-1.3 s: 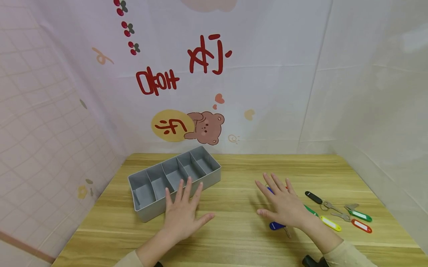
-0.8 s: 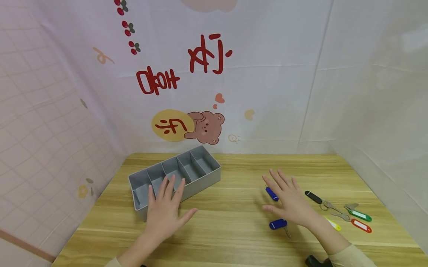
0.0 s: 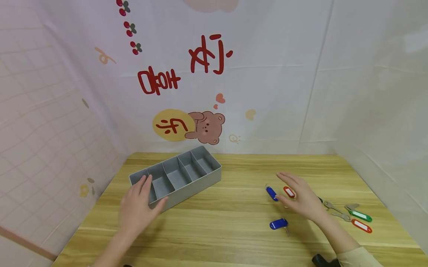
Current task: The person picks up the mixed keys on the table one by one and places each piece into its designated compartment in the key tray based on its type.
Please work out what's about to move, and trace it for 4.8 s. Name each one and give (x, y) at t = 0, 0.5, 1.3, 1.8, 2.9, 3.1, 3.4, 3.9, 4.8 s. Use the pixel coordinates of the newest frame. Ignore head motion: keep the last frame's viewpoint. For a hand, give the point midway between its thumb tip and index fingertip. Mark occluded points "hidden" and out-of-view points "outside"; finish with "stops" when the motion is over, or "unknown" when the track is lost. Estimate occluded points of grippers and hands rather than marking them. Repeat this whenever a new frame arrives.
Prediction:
gray five-compartment tray: (176, 180) (176, 180) (176, 180) (176, 180) (180, 182) (184, 183) (191, 186) (204, 191) (217, 197)
left hand: (158, 189) (144, 186) (132, 187) (131, 189) (137, 191) (141, 190) (147, 190) (158, 191) (172, 191)
right hand: (279, 187) (284, 184) (289, 181) (286, 180) (278, 182) (277, 182) (275, 182) (274, 182) (270, 184)

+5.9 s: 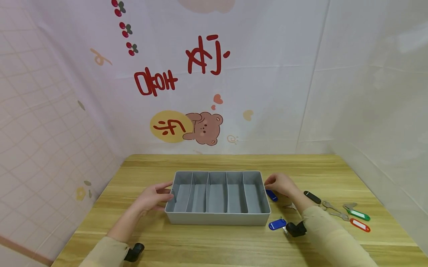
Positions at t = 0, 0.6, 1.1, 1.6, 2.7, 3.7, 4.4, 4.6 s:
key with blue tag: (272, 194) (272, 191) (273, 186) (274, 177) (268, 170) (253, 168) (233, 168) (228, 170)
right hand: (266, 188) (270, 184) (275, 179) (279, 172) (273, 165) (257, 162) (237, 162) (231, 163)

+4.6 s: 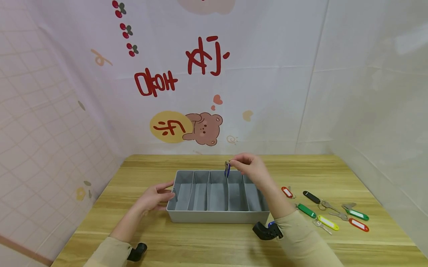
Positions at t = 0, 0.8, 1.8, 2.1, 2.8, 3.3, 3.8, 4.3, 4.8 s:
key with blue tag: (227, 170) (205, 172) (190, 180) (188, 181) (185, 184) (184, 183) (186, 193) stops
right hand: (231, 163) (207, 164) (191, 172) (188, 174) (185, 178) (184, 177) (185, 176) (186, 175) (190, 174)

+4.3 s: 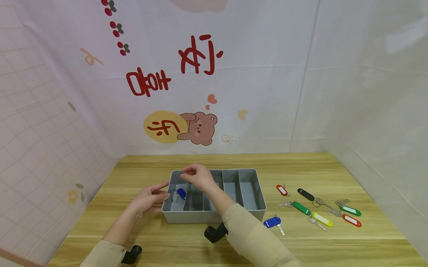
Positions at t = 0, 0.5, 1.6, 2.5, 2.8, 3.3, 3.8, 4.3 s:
right hand: (181, 175) (185, 175) (197, 179) (220, 183) (228, 185) (241, 187) (252, 191) (262, 194)

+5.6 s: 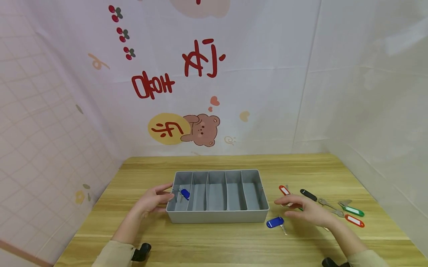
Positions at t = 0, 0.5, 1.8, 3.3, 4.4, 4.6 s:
key with blue tag: (277, 222) (277, 222) (276, 223) (283, 217) (288, 199) (287, 196)
right hand: (282, 210) (281, 214) (280, 221) (290, 210) (293, 193) (293, 191)

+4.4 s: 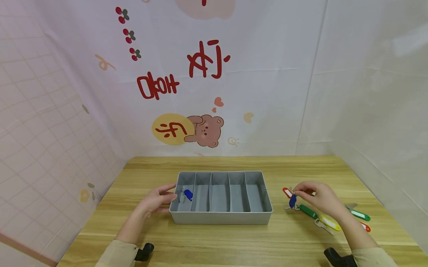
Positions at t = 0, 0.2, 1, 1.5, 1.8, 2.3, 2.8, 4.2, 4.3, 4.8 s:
key with blue tag: (293, 201) (292, 198) (288, 190) (281, 186) (274, 184) (262, 182) (253, 185) (230, 189) (229, 189) (220, 192)
right hand: (297, 195) (297, 193) (292, 183) (285, 180) (278, 177) (266, 175) (255, 178) (231, 182) (229, 183) (219, 185)

